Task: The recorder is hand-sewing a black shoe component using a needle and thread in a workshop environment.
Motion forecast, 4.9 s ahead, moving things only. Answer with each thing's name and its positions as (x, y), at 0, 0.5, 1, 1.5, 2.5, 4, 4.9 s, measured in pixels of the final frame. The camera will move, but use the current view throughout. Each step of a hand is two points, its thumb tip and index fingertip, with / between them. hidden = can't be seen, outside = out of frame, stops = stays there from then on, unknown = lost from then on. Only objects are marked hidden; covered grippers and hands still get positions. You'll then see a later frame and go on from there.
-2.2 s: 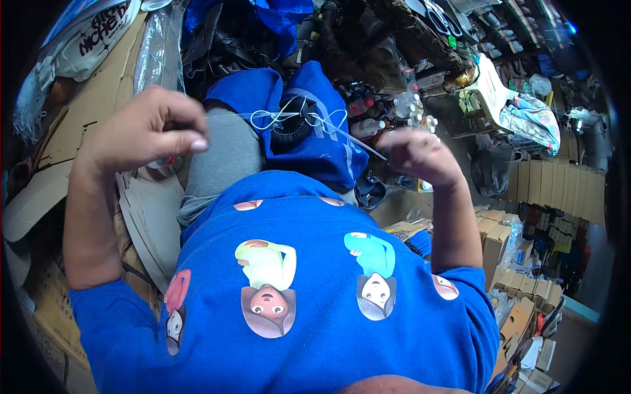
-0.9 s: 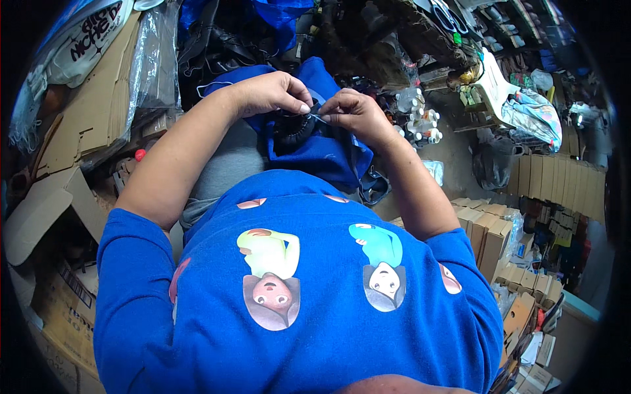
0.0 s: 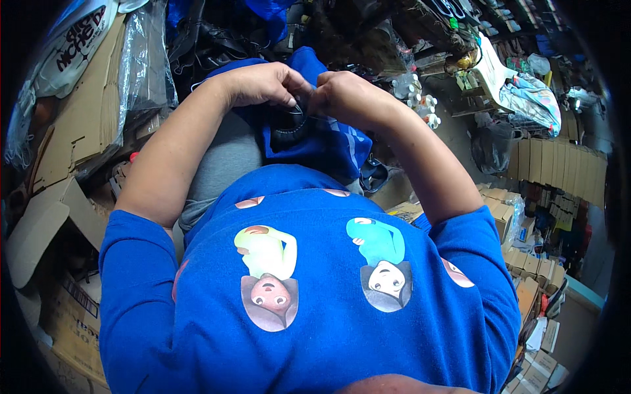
black shoe: (290, 120) (293, 106) (290, 110) (290, 110) (294, 108) (277, 61) (307, 71)
white thread with needles: (299, 109) (314, 108) (320, 98) (317, 105) (252, 55) stops
dark-handled awl: hidden hidden hidden hidden hidden outside (361, 98)
left hand: (290, 109)/(313, 102) (285, 94)/(285, 77) (276, 47)/(283, 63) (243, 48)/(234, 76) (293, 141)/(287, 119) (283, 84)/(274, 68) (308, 102)/(303, 82)
right hand: (320, 108)/(313, 108) (324, 87)/(321, 92) (365, 60)/(342, 62) (387, 76)/(386, 100) (298, 103)/(302, 95) outside (355, 106)/(345, 92)

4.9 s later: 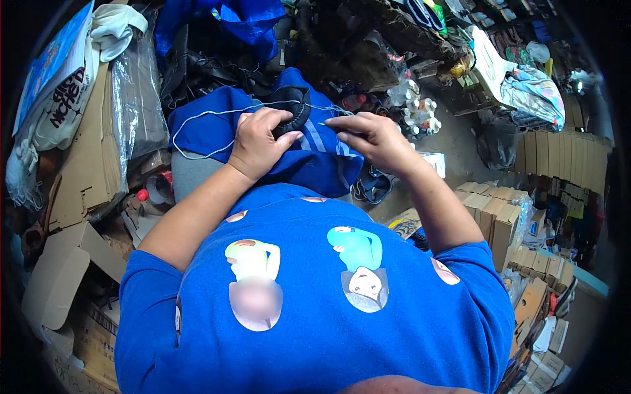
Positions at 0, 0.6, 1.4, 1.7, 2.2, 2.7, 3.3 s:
dark-handled awl: (347, 129) (345, 98) (393, 132) (391, 137) (347, 126) (344, 125) (333, 124)
left hand: (296, 136)/(289, 116) (299, 139)/(293, 121) (299, 139)/(292, 121) (299, 136)/(301, 122) stops
right hand: (342, 138)/(331, 124) (328, 110)/(339, 105) (389, 140)/(392, 127) (382, 146)/(389, 142) (344, 135)/(333, 119) (339, 133)/(330, 118) (334, 137)/(325, 121)

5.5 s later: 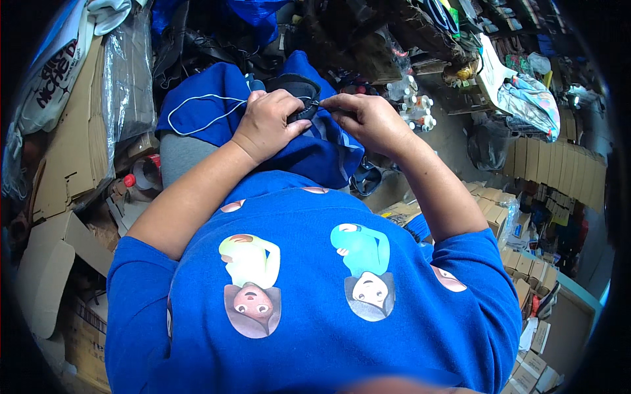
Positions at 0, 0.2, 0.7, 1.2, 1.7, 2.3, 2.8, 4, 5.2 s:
black shoe: (298, 97) (298, 97) (296, 99) (301, 97) (297, 96) (297, 96) (297, 97) (285, 99) (290, 112)
white thread with needles: (209, 96) (209, 96) (209, 96) (209, 96) (209, 96) (209, 96) (209, 96) (209, 96) (276, 105)
dark-handled awl: (335, 109) (335, 109) (326, 99) (337, 116) (344, 115) (339, 109) (338, 114) outside hidden
left hand: (304, 126)/(300, 110) (304, 127)/(299, 111) (304, 127)/(301, 110) (309, 127)/(304, 111) (303, 123)/(301, 108) (304, 125)/(301, 108) (305, 124)/(301, 110) (281, 127)/(280, 109) (278, 146)/(273, 126)
right hand: (337, 117)/(327, 104) (336, 116)/(327, 105) (329, 112)/(317, 108) (338, 127)/(329, 110) (345, 121)/(336, 109) (340, 116)/(330, 104) (335, 122)/(325, 110) outside (304, 112)/(310, 118)

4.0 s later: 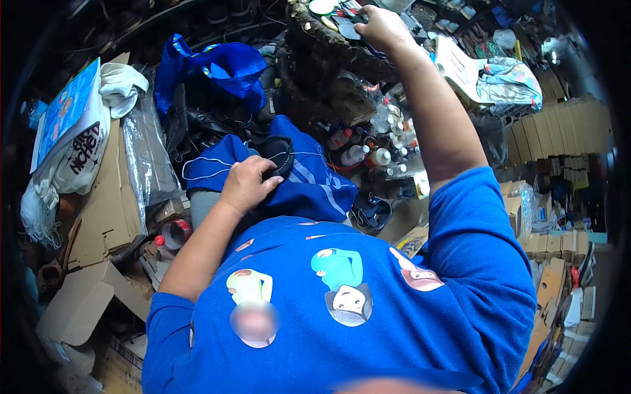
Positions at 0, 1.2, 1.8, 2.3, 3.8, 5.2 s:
black shoe: (277, 158) (284, 168) (275, 170) (275, 170) (284, 173) (282, 185)
white thread with needles: (212, 161) (266, 163) (254, 171) (273, 160) (242, 202) (265, 211)
blue cloth with gray stripes: (301, 185) (301, 185) (301, 185) (301, 185) (251, 213) (283, 220)
left hand: (278, 181)/(274, 167) (279, 198)/(272, 182) (132, 136)/(138, 118) unknown
right hand: (361, 27)/(358, 11) (293, 165)/(300, 169) (308, 166)/(313, 162) (465, 130)/(463, 130) (297, 166)/(309, 173) (316, 171)/(310, 167)

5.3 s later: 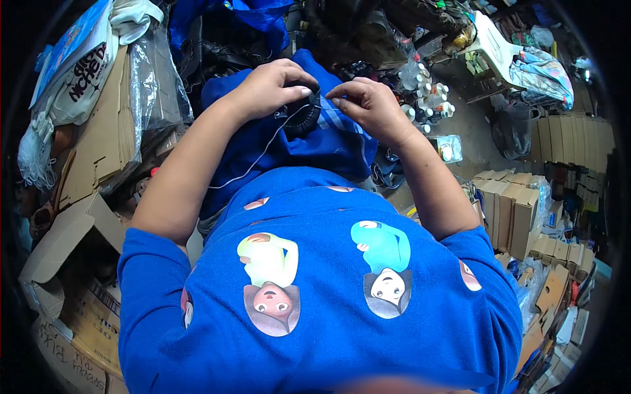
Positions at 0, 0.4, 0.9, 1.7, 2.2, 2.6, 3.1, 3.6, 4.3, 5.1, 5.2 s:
white thread with needles: (278, 130) (281, 127) (285, 126) (281, 124) (275, 124) (274, 136) (274, 136) (258, 113) (297, 106) stops
blue cloth with gray stripes: (294, 148) (294, 148) (294, 148) (294, 148) (294, 148) (282, 146) (273, 159) (285, 155) stops
left hand: (304, 91)/(311, 81) (310, 94)/(317, 92) (318, 100)/(325, 98) (308, 108)/(320, 102) (292, 112)/(295, 94) (237, 188)/(235, 168) (202, 224)/(204, 212) (175, 72)/(182, 57) (281, 114)/(292, 108) stops
right hand: (337, 100)/(333, 95) (339, 102)/(335, 97) (338, 108)/(334, 102) (337, 113)/(329, 106) (319, 108)/(320, 99) (315, 103)/(326, 106) (311, 99)/(319, 100) (332, 114)/(321, 104) stops

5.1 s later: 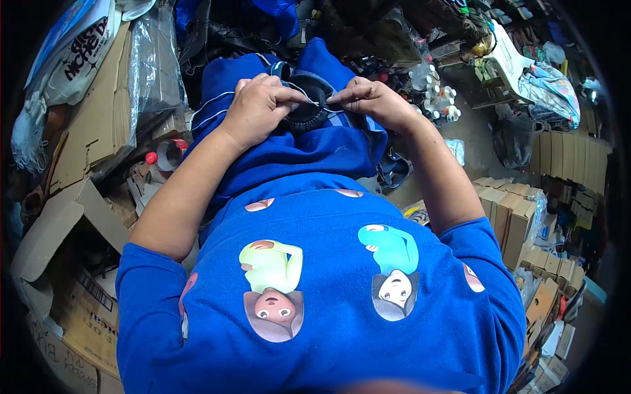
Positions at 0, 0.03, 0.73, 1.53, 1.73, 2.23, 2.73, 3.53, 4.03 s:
left hand: (291, 106)/(303, 100) (291, 106)/(303, 100) (295, 99)/(306, 98) (294, 98)/(302, 97) (282, 101)/(293, 96) (282, 102)/(293, 98) (291, 104)/(299, 100) (296, 107)/(300, 95) (301, 98)/(303, 93)
right hand: (344, 109)/(330, 102) (344, 109)/(329, 102) (341, 110)/(328, 101) (335, 102)/(325, 94) (337, 106)/(325, 97) (338, 104)/(326, 96) (338, 105)/(327, 97) (331, 109)/(323, 97) (322, 105)/(329, 102)

